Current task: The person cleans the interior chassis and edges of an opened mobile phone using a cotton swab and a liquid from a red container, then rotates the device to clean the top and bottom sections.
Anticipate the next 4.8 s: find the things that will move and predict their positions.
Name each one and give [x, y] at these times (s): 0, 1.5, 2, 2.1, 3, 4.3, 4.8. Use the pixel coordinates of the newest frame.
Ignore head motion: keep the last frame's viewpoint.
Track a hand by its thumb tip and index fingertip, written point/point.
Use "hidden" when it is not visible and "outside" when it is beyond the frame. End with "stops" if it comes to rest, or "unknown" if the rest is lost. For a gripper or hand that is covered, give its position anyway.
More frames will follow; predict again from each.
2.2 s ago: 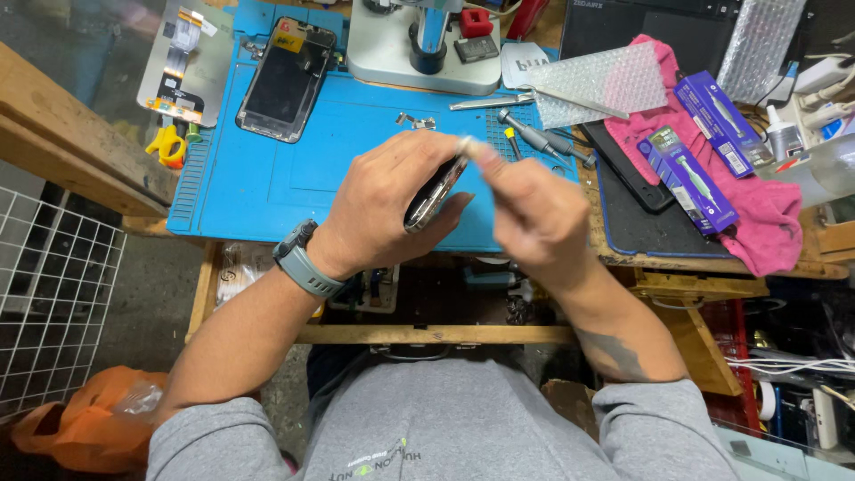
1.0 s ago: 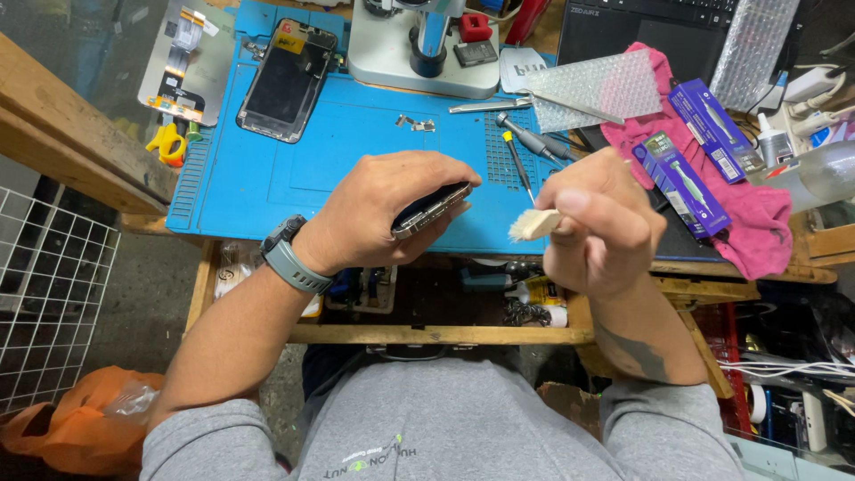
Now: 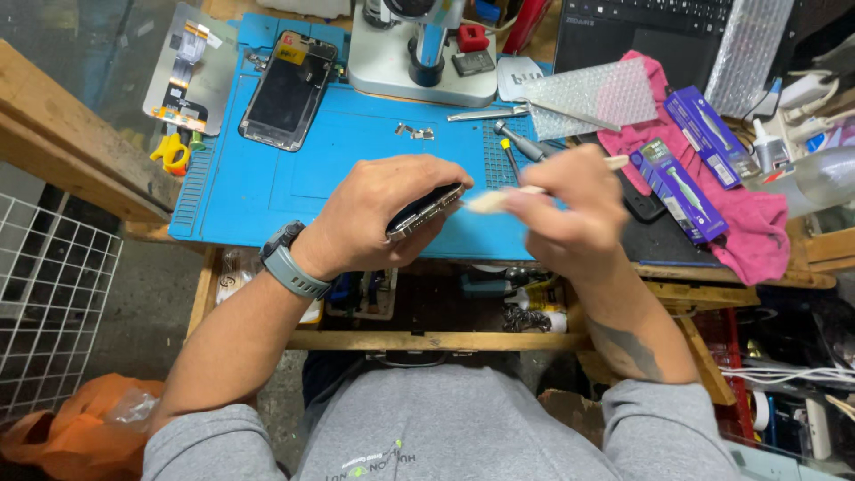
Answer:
opened phone chassis: [425, 211] [426, 190] [423, 187] [425, 185] [417, 186] [422, 178] [425, 173]
cream toothbrush: [532, 192] [509, 173] [476, 172] [513, 180] [452, 156] [455, 138] [433, 193]
left hand: [448, 209]/[467, 177] [456, 187]/[457, 149] [456, 184]/[457, 142] stops
right hand: [516, 190]/[509, 203] [512, 194]/[497, 176] [509, 191]/[484, 171] [514, 194]/[498, 175] [488, 186]/[473, 150] [501, 179]/[473, 138] [479, 215]/[449, 189]

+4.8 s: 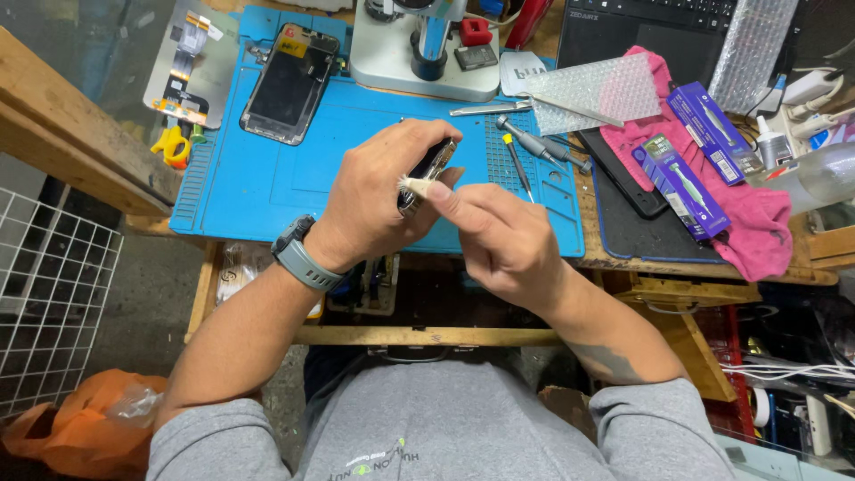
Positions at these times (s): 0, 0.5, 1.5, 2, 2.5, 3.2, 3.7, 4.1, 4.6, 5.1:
opened phone chassis: [426, 172] [425, 173] [420, 180] [422, 180] [420, 178] [422, 178] [422, 182] [407, 196] [400, 199] [417, 159]
cream toothbrush: [434, 192] [433, 180] [448, 178] [462, 181] [482, 125] [441, 229] [511, 108] [498, 132] [499, 144] [539, 144]
left hand: [457, 180]/[454, 135] [453, 181]/[453, 135] [455, 179]/[452, 134] [454, 182]/[453, 137] [455, 176]/[447, 130] [454, 174]/[446, 132] [454, 184]/[451, 135] [446, 196]/[446, 158] [431, 203]/[445, 176] [468, 258]/[497, 238]
right hand: [479, 214]/[450, 188] [483, 215]/[452, 179] [491, 211]/[459, 179] [489, 217]/[461, 189] [499, 187]/[470, 150] [487, 192]/[457, 170] [513, 170]/[489, 144] [534, 166]/[498, 123] [515, 181]/[485, 150] [494, 120]/[437, 138]

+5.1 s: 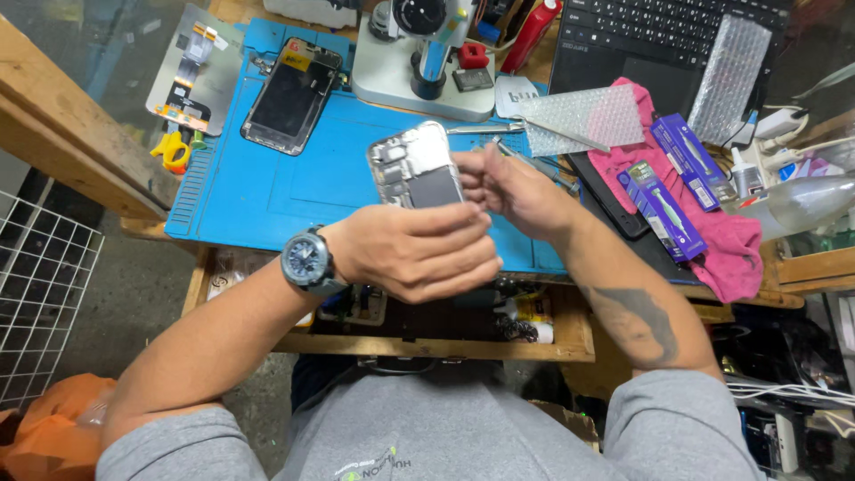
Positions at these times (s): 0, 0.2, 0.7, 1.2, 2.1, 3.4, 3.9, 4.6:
opened phone chassis: [421, 178] [441, 179] [468, 152] [464, 156] [460, 143] [462, 138] [456, 147] [436, 142]
left hand: [466, 272]/[493, 254] [464, 274]/[501, 258] [455, 194]/[439, 105] [454, 199]/[435, 105] [467, 217]/[425, 100] [455, 185]/[428, 138] [422, 164]/[422, 147] [423, 152]/[381, 89]
right hand: [491, 146]/[437, 160] [462, 181]/[432, 174] [475, 156]/[454, 133] [471, 158]/[455, 136] [467, 146]/[453, 125] [473, 146]/[460, 123] [469, 156]/[476, 140] [457, 165]/[478, 108]

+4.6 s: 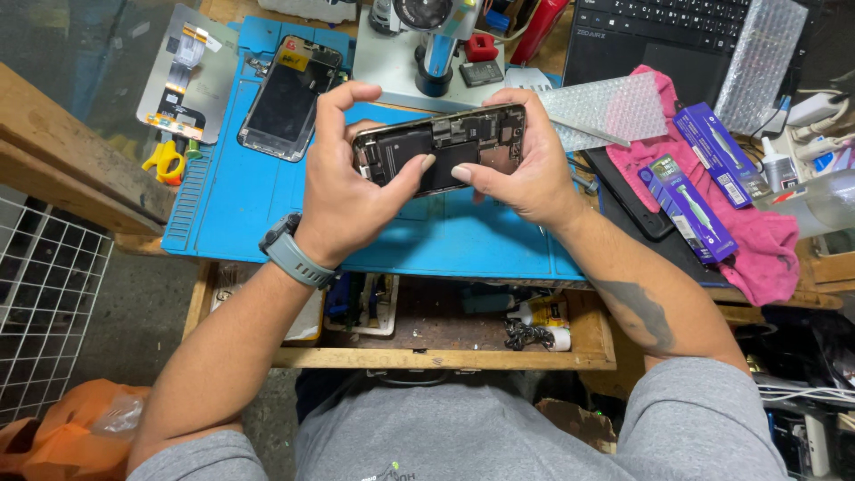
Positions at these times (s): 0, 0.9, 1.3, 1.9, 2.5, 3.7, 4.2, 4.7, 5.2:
opened phone chassis: [440, 150] [439, 152] [446, 145] [439, 177] [421, 154] [430, 157] [425, 152] [437, 160] [423, 150]
cream toothbrush: [558, 218] [558, 218] [558, 218] [558, 218] [558, 218] [521, 112] [543, 93] [571, 141] [496, 148]
left hand: [424, 161]/[377, 94] [422, 159]/[363, 83] [423, 168]/[374, 94] [425, 188]/[425, 168] [419, 163]/[414, 148] [420, 168]/[427, 142] [419, 168]/[428, 136] [421, 176]/[441, 143] [414, 169]/[432, 135]
right hand: [463, 173]/[486, 109] [464, 172]/[487, 96] [470, 162]/[493, 96] [464, 209]/[485, 133] [597, 91]/[605, 92] [536, 138]/[539, 105] [540, 128]/[555, 91] [550, 151]/[569, 139] [534, 148]/[515, 137]

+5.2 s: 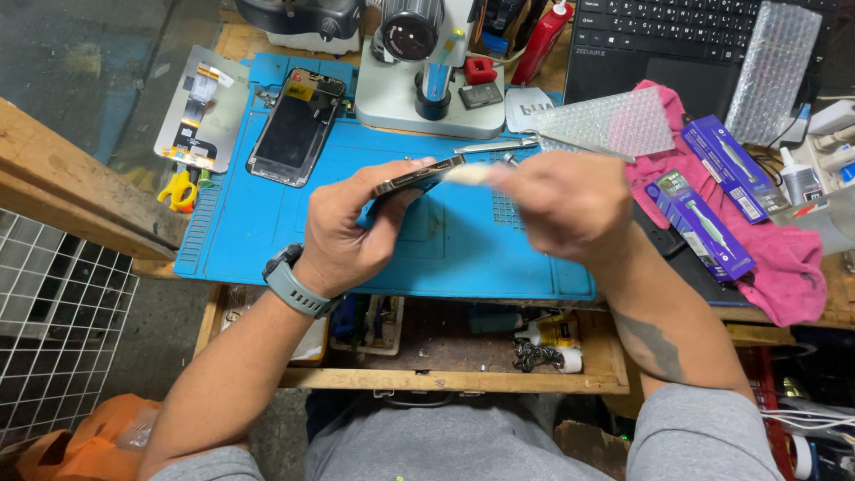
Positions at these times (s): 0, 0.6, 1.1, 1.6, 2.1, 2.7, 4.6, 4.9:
opened phone chassis: [417, 178] [412, 173] [404, 167] stops
cream toothbrush: [484, 175] [535, 104] [552, 118] [566, 149] stops
left hand: [409, 195]/[424, 164] [406, 183]/[404, 161] [399, 178]/[397, 158] stops
right hand: [526, 172]/[503, 164] [542, 120]/[537, 104] [553, 128]/[556, 105] [473, 172]/[487, 161] [504, 131]/[513, 130] [565, 83]/[578, 80] [609, 73]/[645, 64] [609, 72]/[641, 68]

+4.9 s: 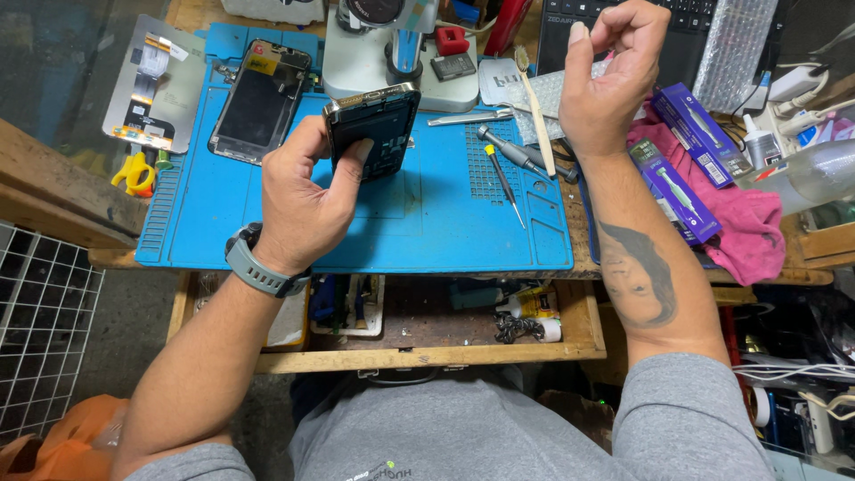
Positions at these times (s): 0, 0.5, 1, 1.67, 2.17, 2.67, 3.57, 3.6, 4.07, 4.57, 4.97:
opened phone chassis: [370, 132] [371, 130] [373, 130] [371, 132] [370, 132] [367, 133] [370, 134] [372, 134] [420, 202] [400, 160] [382, 143]
cream toothbrush: [537, 114] [537, 114] [537, 114] [537, 114] [537, 114] [537, 114] [537, 111] [538, 110] [578, 38] [504, 149] [522, 112]
left hand: [366, 145]/[364, 125] [366, 143]/[363, 124] [367, 145]/[363, 127] [365, 145]/[360, 128] [364, 145]/[358, 125] [361, 145]/[358, 123] [371, 154]/[369, 127] [371, 156]/[371, 128] [377, 203]/[411, 184] [358, 177]/[381, 147] [355, 161]/[363, 140]

